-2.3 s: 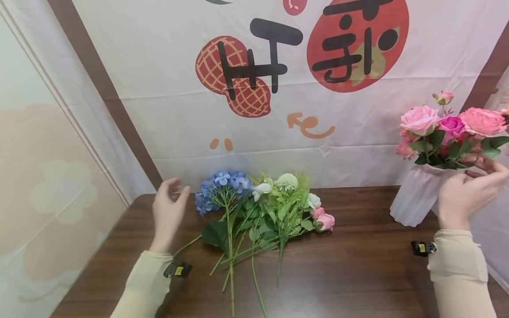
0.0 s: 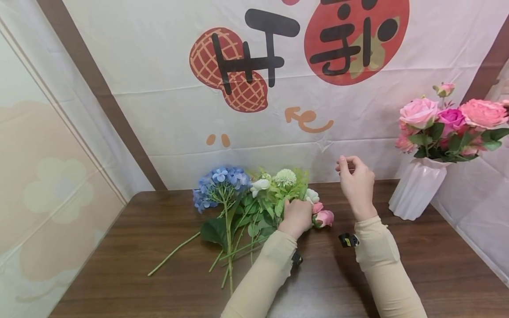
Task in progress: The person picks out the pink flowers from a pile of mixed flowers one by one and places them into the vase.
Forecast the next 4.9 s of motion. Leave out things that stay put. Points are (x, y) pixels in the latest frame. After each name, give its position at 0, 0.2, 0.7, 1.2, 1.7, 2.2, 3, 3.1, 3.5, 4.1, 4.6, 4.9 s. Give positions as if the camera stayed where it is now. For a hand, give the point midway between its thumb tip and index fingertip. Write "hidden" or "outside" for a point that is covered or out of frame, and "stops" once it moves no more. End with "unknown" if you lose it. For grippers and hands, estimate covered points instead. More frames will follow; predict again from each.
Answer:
pink rose: (324, 218) (324, 219) (322, 209) (316, 187) (302, 169) (285, 156) (250, 139) (249, 139) (250, 141) (254, 144) (264, 146) (269, 143)
left hand: (299, 217) (299, 222) (298, 217) (298, 201) (287, 185) (275, 173) (252, 155) (252, 154) (257, 154) (262, 156) (270, 157) (270, 157)
right hand: (330, 159) (329, 159) (329, 160) (327, 161) (320, 164) (309, 168) (281, 166) (275, 168) (273, 168) (274, 169) (281, 167) (288, 164)

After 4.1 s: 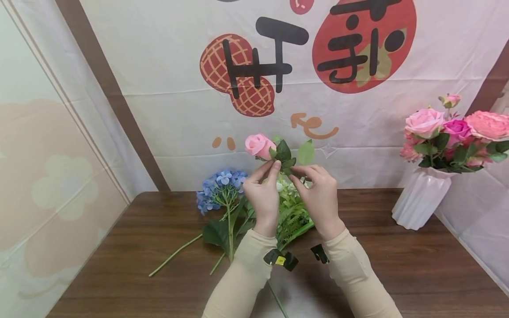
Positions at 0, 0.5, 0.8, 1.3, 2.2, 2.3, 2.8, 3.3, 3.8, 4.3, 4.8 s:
pink rose: (262, 148) (271, 149) (276, 146) (316, 126) (391, 88) (401, 85) (431, 66) (443, 65) (482, 58) (495, 51) (469, 78)
left hand: (268, 159) (277, 161) (277, 161) (250, 167) (217, 180) (214, 182) (189, 184) (176, 189) (173, 188) (168, 188) (168, 189)
right hand: (280, 173) (287, 171) (293, 168) (326, 153) (392, 124) (399, 122) (425, 102) (433, 101) (451, 105) (458, 106) (444, 123)

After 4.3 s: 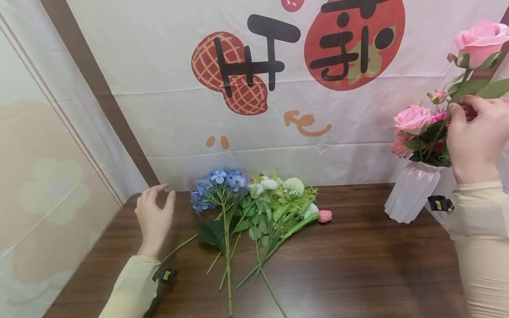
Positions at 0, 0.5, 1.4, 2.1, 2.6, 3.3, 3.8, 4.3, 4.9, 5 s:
pink rose: (480, 49) (456, 75) (442, 90) (440, 94) (441, 88) stops
left hand: (161, 188) (161, 189) (158, 189) (156, 188) (155, 187) (178, 180) (209, 172) (251, 178) (279, 197) (281, 200)
right hand: (445, 102) (432, 119) (427, 127) (423, 131) (421, 135) (368, 164) (354, 165) (338, 168) (331, 170) (330, 171)

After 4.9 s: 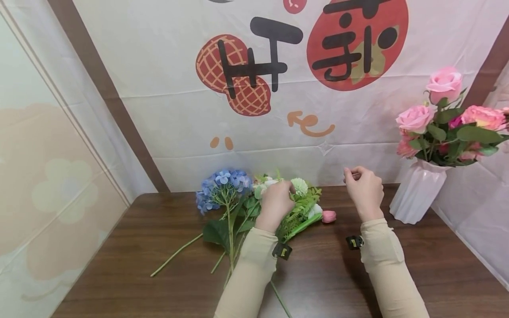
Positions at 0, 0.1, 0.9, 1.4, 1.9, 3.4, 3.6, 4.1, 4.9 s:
pink tulip: (328, 216) (328, 216) (328, 216) (336, 205) (322, 162) (248, 151) (251, 155) (254, 155) (271, 142)
left hand: (282, 197) (285, 200) (296, 217) (298, 216) (294, 188) (274, 159) (279, 160) (282, 161) (274, 166)
right hand: (335, 170) (334, 171) (335, 171) (335, 169) (337, 162) (289, 171) (291, 171) (292, 172) (304, 167)

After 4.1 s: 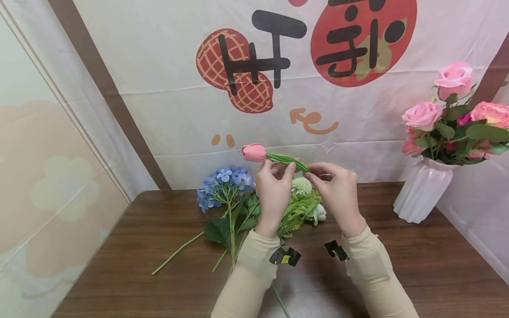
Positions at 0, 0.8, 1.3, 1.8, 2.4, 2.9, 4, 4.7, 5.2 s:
pink tulip: (255, 153) (273, 140) (300, 126) (330, 109) (371, 93) (398, 81) (441, 68) (465, 52) (498, 38)
left hand: (284, 159) (276, 164) (248, 169) (228, 176) (212, 184) (200, 191) (173, 199) (164, 199) (162, 198)
right hand: (294, 170) (306, 166) (328, 153) (354, 140) (394, 123) (426, 109) (447, 107) (460, 108) (469, 106)

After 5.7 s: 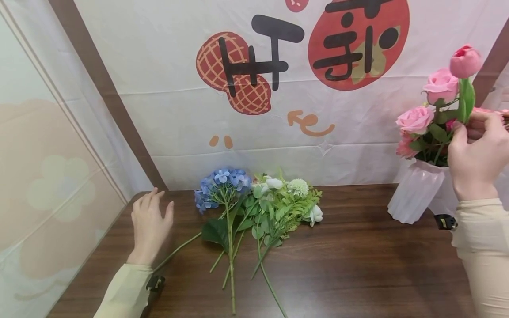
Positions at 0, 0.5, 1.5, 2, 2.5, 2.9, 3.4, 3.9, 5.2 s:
pink tulip: (465, 63) (456, 91) (487, 81) (502, 74) (494, 75) (471, 111) (458, 101) (455, 104) (453, 136)
left hand: (158, 198) (156, 198) (156, 197) (154, 197) (153, 197) (153, 197) (152, 199) (144, 204) (135, 206)
right hand: (452, 113) (444, 121) (452, 120) (465, 114) (457, 116) (445, 139) (444, 130) (445, 116) (440, 145)

